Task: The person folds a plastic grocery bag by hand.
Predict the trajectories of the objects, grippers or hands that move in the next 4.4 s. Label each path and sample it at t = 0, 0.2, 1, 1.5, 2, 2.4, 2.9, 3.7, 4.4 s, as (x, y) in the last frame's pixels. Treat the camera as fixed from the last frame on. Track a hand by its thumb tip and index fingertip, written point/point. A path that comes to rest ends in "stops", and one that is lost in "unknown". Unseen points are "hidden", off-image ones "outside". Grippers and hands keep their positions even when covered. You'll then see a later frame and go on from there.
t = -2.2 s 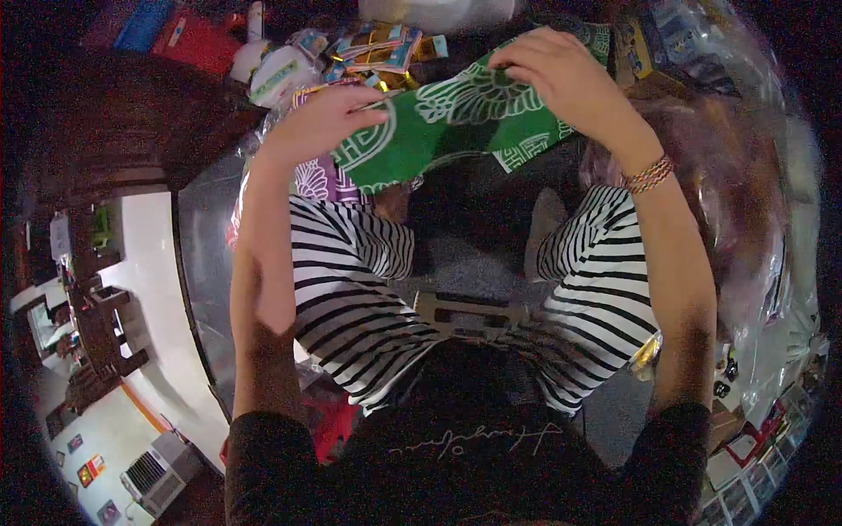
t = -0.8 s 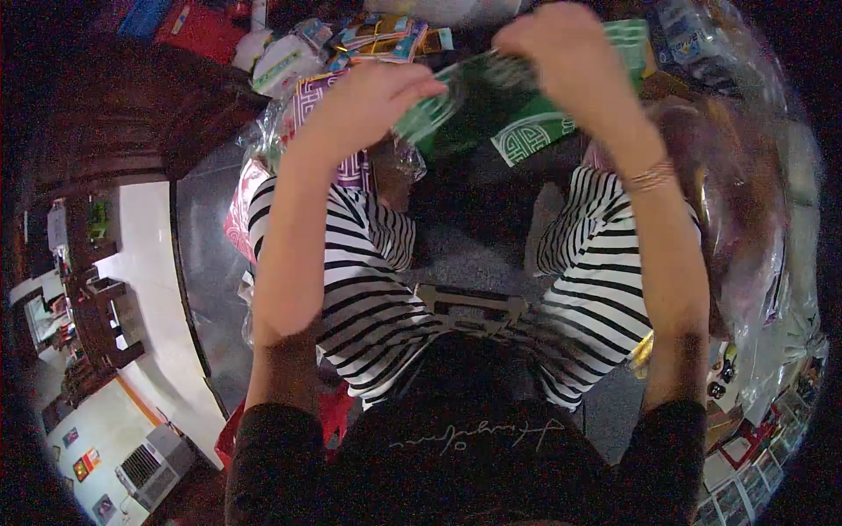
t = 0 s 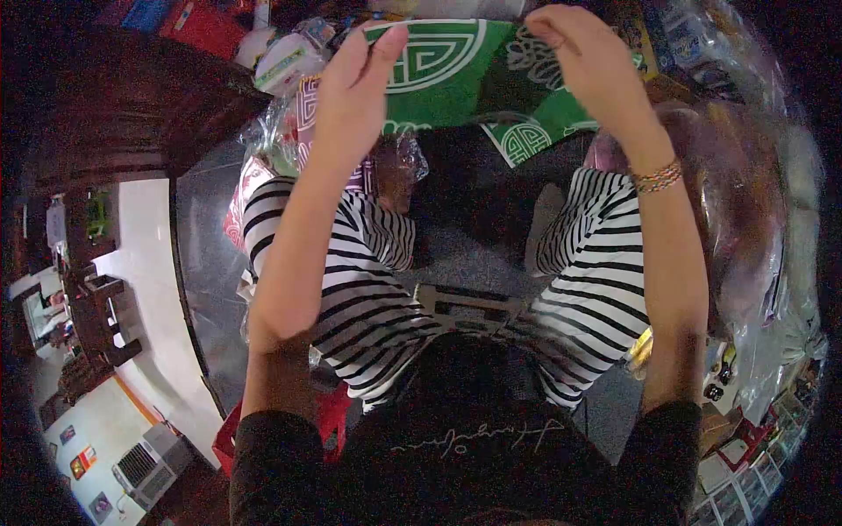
small green patterned paper: (467, 72) (467, 95) (262, 56) (318, 115) (311, 86) stops
large green patterned paper: (546, 121) (546, 121) (546, 121) (546, 121) (546, 121) (546, 121) (497, 54) (395, 5) (378, 222)
left hand: (414, 42)/(409, 33) (452, 48)/(443, 39) (194, 74)/(204, 62) (346, 191)/(344, 179) (368, 162)/(361, 140) (388, 142)/(390, 124) (421, 129)/(418, 109) (454, 95)/(446, 97) (291, 315)/(273, 257)
right hand: (550, 39)/(530, 27) (495, 53)/(485, 40) (635, 28)/(639, 25) (580, 116)/(577, 105) (538, 111)/(539, 102) (567, 48)/(571, 46) (556, 46)/(562, 49) outside (470, 280)/(454, 257)

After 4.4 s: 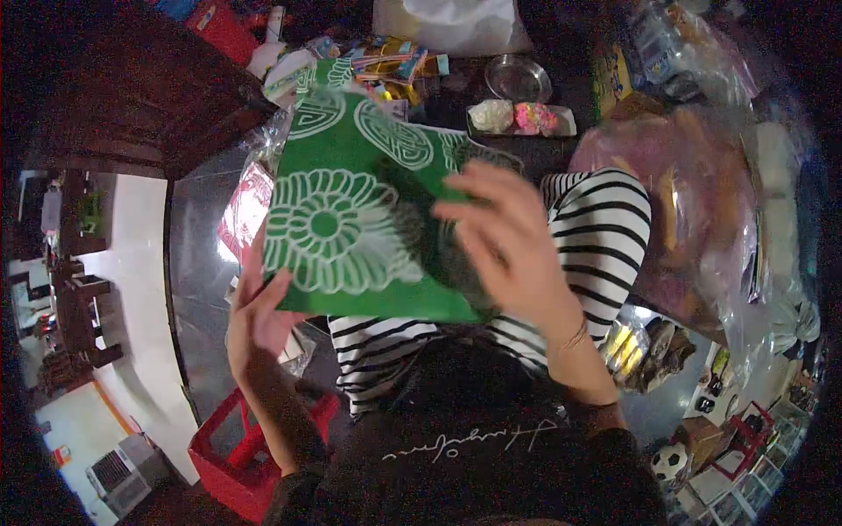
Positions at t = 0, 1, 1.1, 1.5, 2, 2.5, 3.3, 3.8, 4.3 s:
large green patterned paper: (375, 210) (368, 231) (358, 238) (342, 313) (312, 331) (303, 344) (272, 301) (299, 287) (294, 274)
left hand: (289, 274)/(277, 224) (255, 269)/(259, 258) (252, 268)/(252, 254) (250, 295)/(251, 277) (259, 312)/(260, 295) (260, 326)/(261, 307) (214, 271)/(221, 247) (225, 278)/(234, 253) (252, 332)/(259, 307)
right hand: (464, 236)/(450, 211) (499, 212)/(492, 185) (514, 288)/(512, 270) (507, 498)/(503, 521) (615, 330)/(612, 314) (341, 367)/(272, 337) (302, 304)/(271, 283) (289, 248)/(264, 226) (424, 105)/(433, 105)

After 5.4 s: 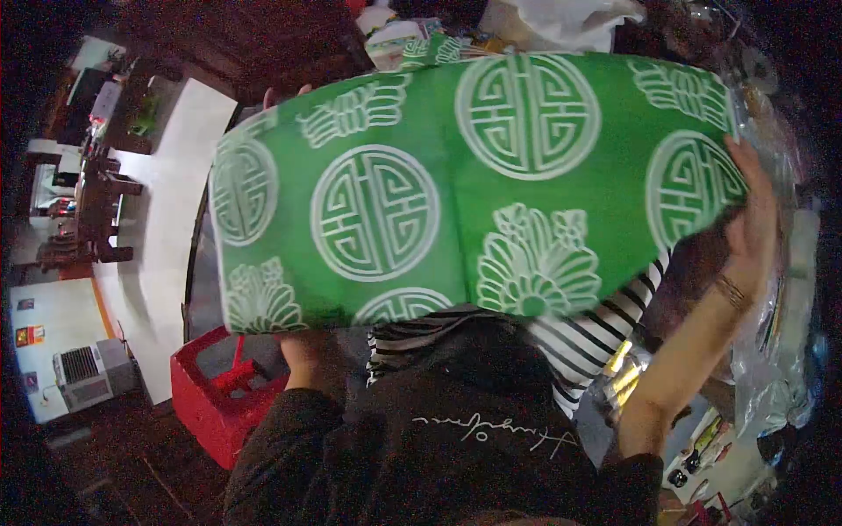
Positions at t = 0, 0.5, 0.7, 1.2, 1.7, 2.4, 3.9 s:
large green patterned paper: (460, 191) (542, 213) (520, 214) (444, 202) (463, 199) (523, 171) (538, 194)
left hand: (282, 219)/(306, 202) (357, 161)/(352, 135) (355, 162)/(357, 144) (338, 177)/(345, 158) (350, 154)/(358, 141) (398, 228)/(390, 200) (510, 217)/(507, 160)
right hand: (734, 144)/(722, 133) (805, 243)/(805, 188) unknown

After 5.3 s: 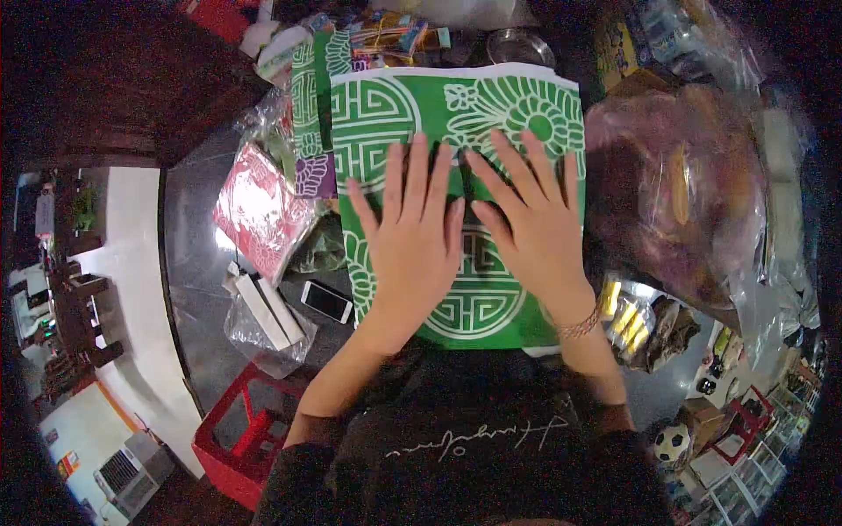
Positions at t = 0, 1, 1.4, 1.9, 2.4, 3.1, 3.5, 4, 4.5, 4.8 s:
large green patterned paper: (460, 204) (474, 201) (476, 199) (478, 204) (473, 203) (473, 211) (470, 211) (472, 238) (473, 240) (466, 201)
left hand: (451, 207)/(437, 152) (341, 156)/(336, 129) (355, 149)/(339, 126) (358, 146)/(341, 138) (348, 147)/(343, 144) (347, 160)/(341, 138) (347, 169)/(346, 144) (324, 164)/(330, 160) (338, 166)/(337, 155) (341, 148)/(335, 129)
right hand: (484, 207)/(477, 157) (599, 173)/(590, 139) (590, 161)/(584, 139) (589, 159)/(595, 126) (598, 152)/(606, 125) (589, 171)/(579, 140) (595, 178)/(584, 144) (621, 175)/(608, 172) (612, 171)/(599, 162) (593, 162)/(587, 139)

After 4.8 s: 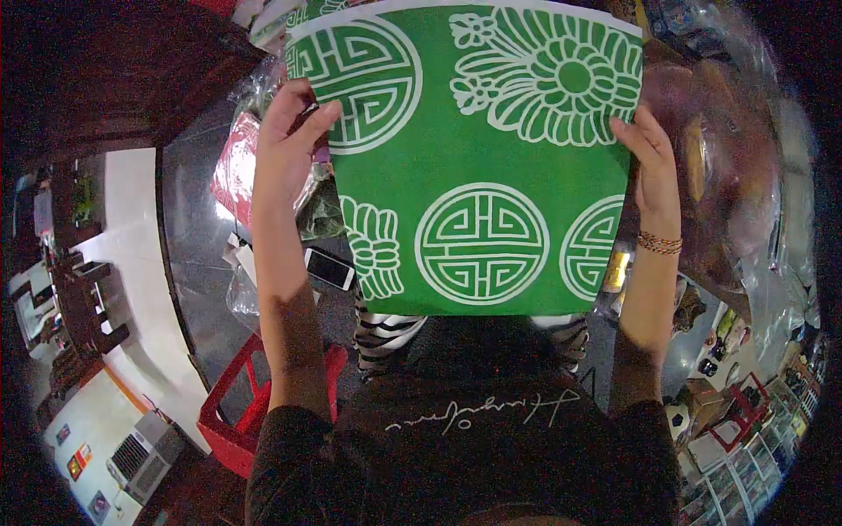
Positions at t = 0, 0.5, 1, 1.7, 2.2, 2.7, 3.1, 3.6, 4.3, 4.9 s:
large green patterned paper: (474, 160) (480, 207) (478, 211) (478, 210) (491, 209) (498, 211) (485, 205) stops
left hand: (336, 106)/(328, 87) (321, 123)/(322, 115) (333, 137)/(333, 126) (363, 144)/(347, 110) (371, 145)/(348, 114) (372, 148)/(342, 114) (373, 149)/(361, 131) (374, 148)/(365, 124) (369, 148)/(366, 120) (361, 146)/(384, 112)
right hand: (611, 125)/(604, 100) (627, 118)/(617, 105) (619, 146)/(610, 148) (608, 126)/(603, 107) (614, 116)/(608, 102) (418, 187)/(408, 134) (474, 171)/(462, 113) (573, 160)/(569, 112) (597, 172)/(589, 127) (537, 150)/(544, 97)

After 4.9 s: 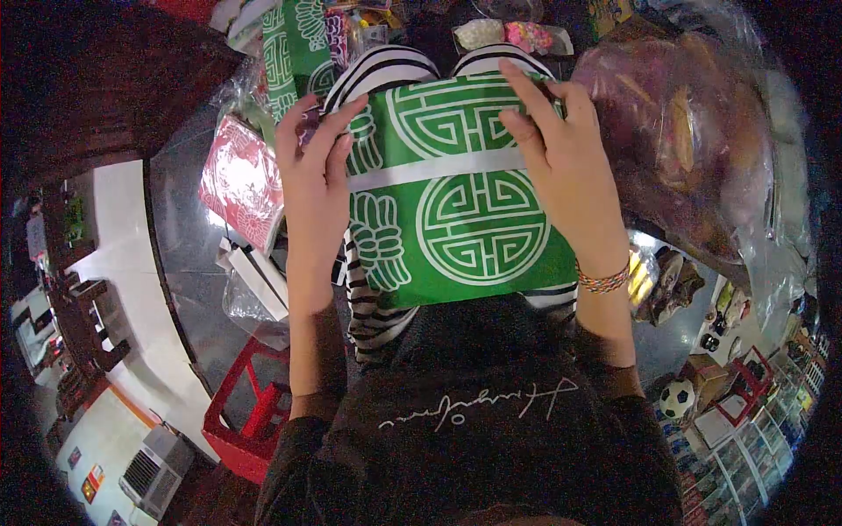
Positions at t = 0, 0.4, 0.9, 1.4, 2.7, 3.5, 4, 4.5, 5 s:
large green patterned paper: (467, 187) (461, 186) (463, 184) (465, 185) (463, 185) (407, 180) (425, 199) (494, 187) (479, 134)
left hand: (337, 135)/(357, 99) (365, 153)/(368, 96) (416, 134)/(422, 80) (341, 143)/(339, 131) (452, 79)/(444, 68) (349, 70)/(347, 59) (453, 69)/(448, 59) (343, 127)/(343, 121) (311, 87)/(340, 58)
right hand: (515, 123)/(519, 70) (509, 119)/(503, 62) (473, 122)/(466, 73) (562, 100)/(549, 81) (485, 74)/(487, 56) (580, 42)/(567, 28) (533, 52)/(519, 45) (595, 61)/(584, 54) (597, 37)/(585, 27)

